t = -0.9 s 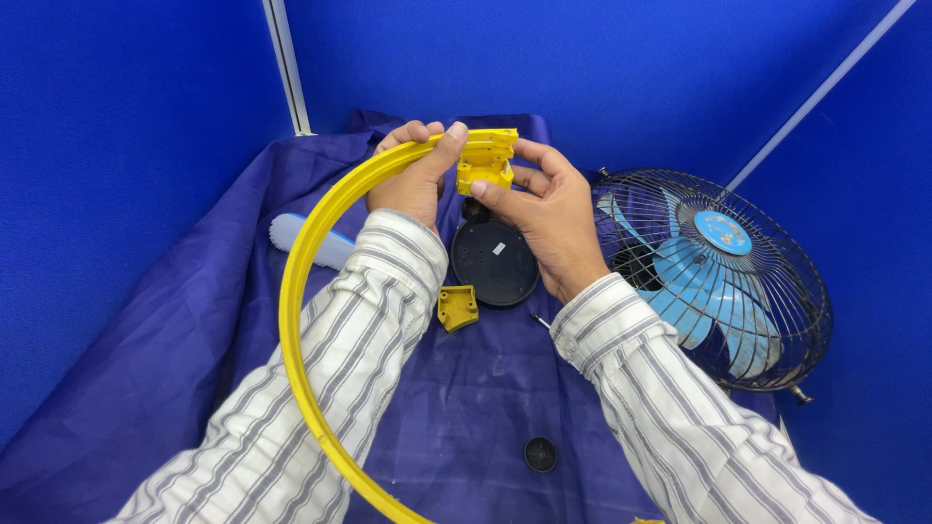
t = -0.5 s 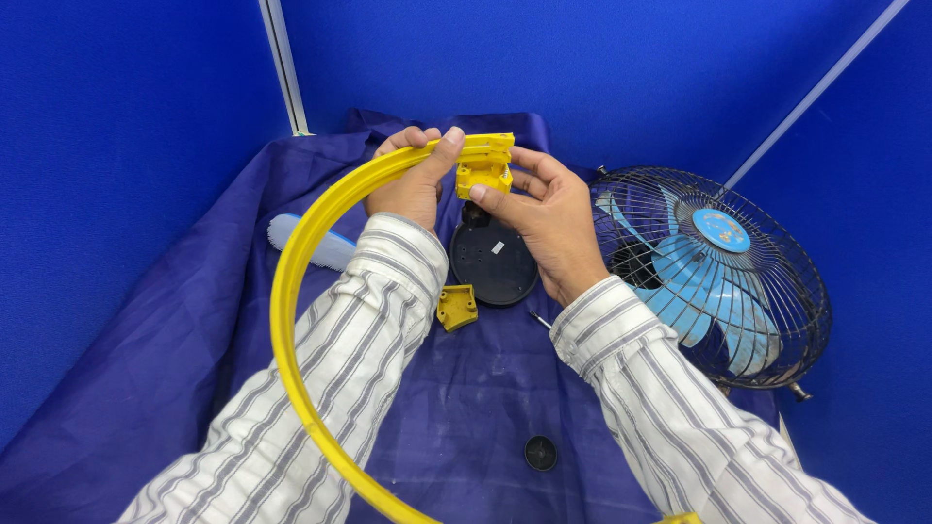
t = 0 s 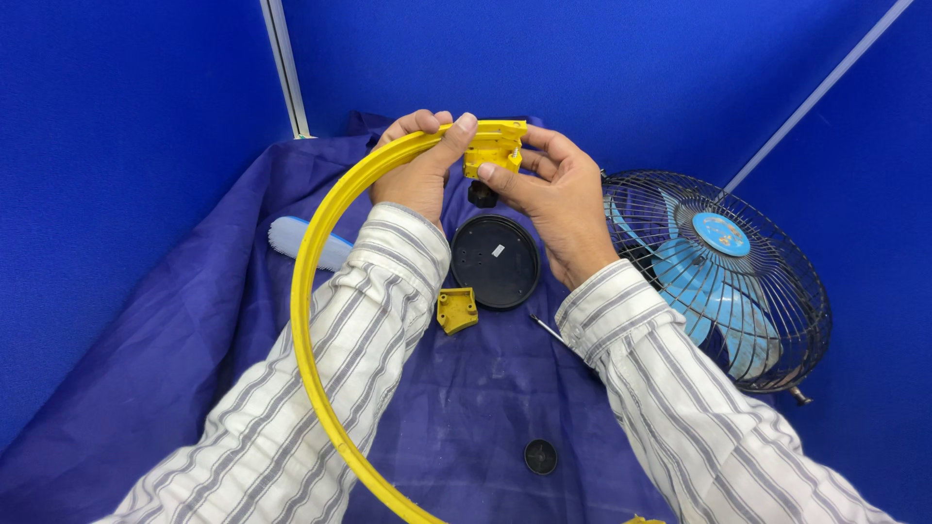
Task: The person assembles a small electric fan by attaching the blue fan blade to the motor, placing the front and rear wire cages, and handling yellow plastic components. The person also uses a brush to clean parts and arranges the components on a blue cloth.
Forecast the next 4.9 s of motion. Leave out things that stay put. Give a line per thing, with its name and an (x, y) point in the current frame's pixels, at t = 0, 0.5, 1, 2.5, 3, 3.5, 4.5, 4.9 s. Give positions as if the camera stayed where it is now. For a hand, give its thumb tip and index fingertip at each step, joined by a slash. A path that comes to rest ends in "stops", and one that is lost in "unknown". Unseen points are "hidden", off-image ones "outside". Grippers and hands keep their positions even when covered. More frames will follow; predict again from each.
curved yellow plastic rim strip: (300, 313) (297, 312) (295, 319) (296, 353) (289, 355) (273, 354) (287, 361) (287, 362)
yellow plastic housing piece: (494, 154) (493, 147) (488, 159) (473, 205) stops
left hand: (467, 124)/(438, 122) (467, 118)/(434, 115) (461, 129)/(426, 129) (448, 173)/(423, 170) (443, 176)/(413, 175) (430, 174)/(400, 171) (451, 183)/(420, 179) (449, 184)/(420, 180)
right hand: (489, 168)/(505, 129) (489, 158)/(507, 118) (486, 173)/(506, 130) (471, 221)/(490, 174) (474, 225)/(490, 179) (477, 217)/(500, 171) stops

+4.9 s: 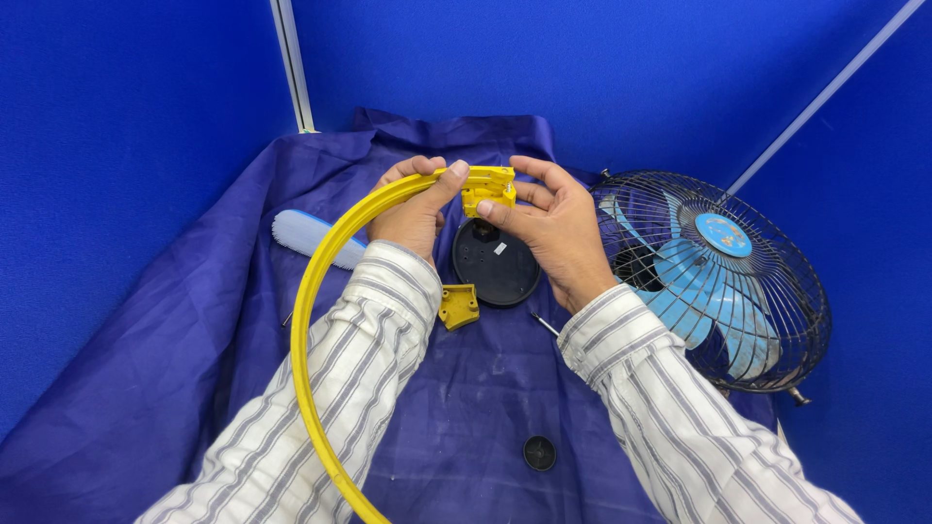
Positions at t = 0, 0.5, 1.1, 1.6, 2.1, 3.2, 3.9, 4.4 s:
curved yellow plastic rim strip: (300, 341) (302, 334) (298, 326) (301, 331) (278, 332) (267, 338) (245, 351) (229, 371)
yellow plastic housing piece: (488, 195) (493, 187) (490, 171) (486, 173) (489, 175) (489, 181) (484, 188) (477, 202)
left hand: (462, 169)/(433, 165) (463, 160)/(435, 157) (461, 144)/(430, 141) (464, 143)/(434, 140) (442, 149)/(409, 146) (429, 156)/(399, 153) (414, 169)/(383, 167) (401, 187)/(369, 189)
right hand: (487, 208)/(510, 159) (490, 201)/(510, 155) (490, 184)/(505, 143) (485, 189)/(503, 145) (491, 187)/(512, 144) (490, 194)/(511, 151) (485, 202)/(507, 154) (477, 219)/(499, 170)

